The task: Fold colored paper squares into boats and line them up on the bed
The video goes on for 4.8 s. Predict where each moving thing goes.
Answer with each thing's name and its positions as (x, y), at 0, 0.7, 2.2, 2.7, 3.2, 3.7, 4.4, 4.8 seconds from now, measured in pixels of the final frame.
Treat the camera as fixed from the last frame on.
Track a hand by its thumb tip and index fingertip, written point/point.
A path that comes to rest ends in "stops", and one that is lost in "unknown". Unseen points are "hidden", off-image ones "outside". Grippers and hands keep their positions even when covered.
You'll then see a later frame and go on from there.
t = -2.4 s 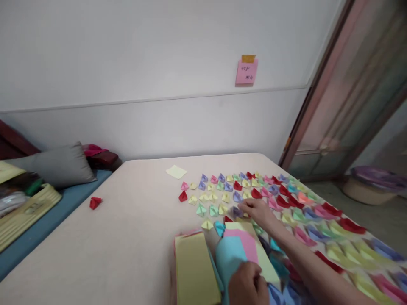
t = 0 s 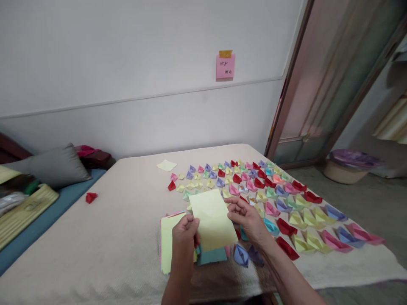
pale yellow paper sheet: (213, 219) (216, 233) (204, 214) (203, 211) (212, 208) (196, 208) (207, 212) (209, 212)
left hand: (198, 217)/(201, 224) (195, 217)/(199, 216) (201, 218)/(202, 223) (200, 216)/(202, 213) (209, 226)/(204, 212) (198, 219)/(202, 222) (207, 222)/(213, 230) (212, 222)/(216, 230)
right hand: (227, 213)/(226, 202) (228, 217)/(226, 222) (218, 223)/(214, 224) (217, 221)/(211, 207) (217, 216)/(212, 212) (221, 223)/(211, 203) (215, 215)/(220, 219) (217, 215)/(223, 218)

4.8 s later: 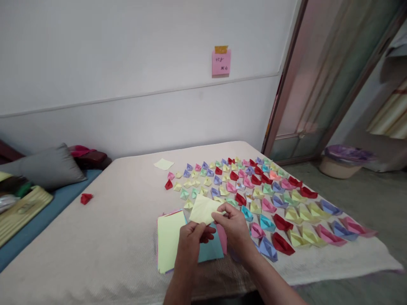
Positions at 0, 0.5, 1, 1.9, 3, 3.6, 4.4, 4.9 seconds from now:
left hand: (208, 221)/(212, 228) (199, 218)/(199, 219) (196, 224)/(198, 215) (201, 221)/(192, 206) (200, 218)/(201, 229) (204, 224)/(202, 214) (201, 221)/(190, 207) (201, 222)/(190, 216)
right hand: (213, 213)/(219, 216) (208, 225)/(206, 208) (210, 220)/(208, 201) (210, 215)/(215, 218) (210, 220)/(213, 207) (212, 216)/(213, 203) stops

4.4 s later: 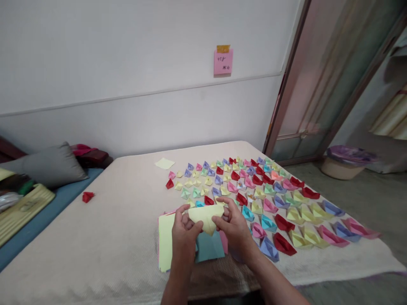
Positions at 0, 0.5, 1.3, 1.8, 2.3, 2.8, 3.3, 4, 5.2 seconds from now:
pale yellow paper sheet: (206, 216) (206, 216) (206, 218) (205, 218) (204, 218) (206, 218) (207, 219) (206, 223) (214, 218)
left hand: (203, 220)/(191, 206) (202, 221)/(191, 215) (198, 217)/(196, 216) (195, 222)/(196, 223) unknown
right hand: (214, 217)/(217, 202) (215, 217)/(217, 202) (213, 218)/(215, 204) (215, 218)/(211, 204) (218, 222)/(211, 221) (215, 219)/(212, 215) (218, 214)/(216, 214) (215, 219)/(216, 220) (221, 207)/(223, 214)

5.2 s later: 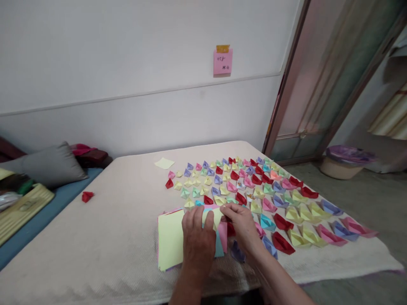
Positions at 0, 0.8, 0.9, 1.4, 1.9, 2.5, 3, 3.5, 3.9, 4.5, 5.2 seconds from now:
pale yellow paper sheet: (213, 218) (205, 217) (205, 217) (206, 223) (197, 219) (207, 225) (207, 224) (206, 223) (207, 223) (202, 225) (200, 228)
left hand: (208, 226)/(212, 214) (205, 219)/(207, 218) (206, 220)/(207, 218) (208, 222)/(207, 225) (197, 216)/(196, 220) (206, 223)/(206, 227) (210, 227)/(205, 216) (208, 227)/(205, 216) (209, 228)/(205, 217) (194, 218)/(194, 216) (194, 217)/(191, 213)
right hand: (220, 206)/(222, 214) (207, 221)/(209, 223) (207, 221)/(210, 224) (209, 220)/(213, 226) (205, 231)/(206, 222) (210, 221)/(212, 214) (212, 221)/(215, 216) (212, 222)/(213, 214) (211, 221)/(211, 213) (207, 226)/(207, 223) (208, 230)/(204, 230)

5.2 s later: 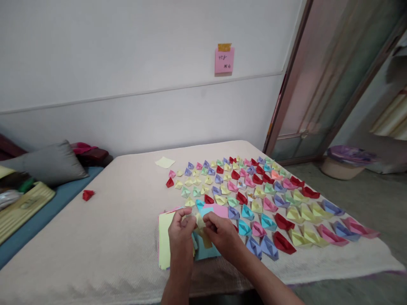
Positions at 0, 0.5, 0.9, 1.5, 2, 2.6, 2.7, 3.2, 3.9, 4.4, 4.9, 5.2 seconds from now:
pale yellow paper sheet: (202, 227) (202, 229) (203, 228) (203, 230) (202, 228) (203, 232) (203, 233) (205, 237) (207, 239) (205, 232) (206, 220) (205, 226)
left hand: (195, 216)/(192, 212) (198, 218)/(199, 218) (198, 218)/(201, 220) (201, 218)/(203, 224) (194, 213)/(191, 209) (198, 218)/(195, 213) (199, 219)/(197, 216) (198, 218)/(196, 214) (200, 217)/(199, 220) (197, 221)/(194, 216) (192, 215)/(190, 212) (197, 218)/(199, 215)
right hand: (209, 229)/(206, 228) (208, 228)/(203, 227) (209, 227)/(206, 224) (207, 229)/(202, 225) (206, 227)/(207, 217) (207, 231)/(206, 221) (206, 231)/(206, 221) (209, 237)/(205, 225) (211, 235)/(207, 224) (207, 229)/(206, 226) (209, 220)/(211, 218) (208, 225)/(207, 222)

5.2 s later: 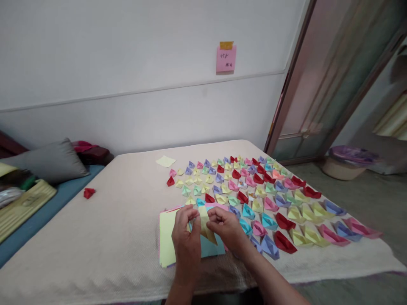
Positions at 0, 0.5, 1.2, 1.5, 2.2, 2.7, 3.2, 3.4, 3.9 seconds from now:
pale yellow paper sheet: (205, 225) (203, 225) (202, 225) (202, 226) (203, 230) (203, 232) (203, 233) (204, 234) (205, 239)
left hand: (198, 217)/(200, 214) (194, 216)/(193, 211) (196, 219)/(197, 219) (199, 218)/(198, 217) (200, 217)/(200, 219) (197, 214)/(199, 215) (201, 217)/(197, 217) (199, 219)/(201, 219) (198, 214)/(202, 222)
right hand: (208, 224)/(208, 220) (209, 225)/(205, 223) (209, 223)/(206, 223) (207, 223)/(205, 226) (207, 227)/(201, 223) (206, 231)/(206, 221) (205, 232)/(206, 222) (205, 231)/(206, 221) (207, 236)/(206, 224)

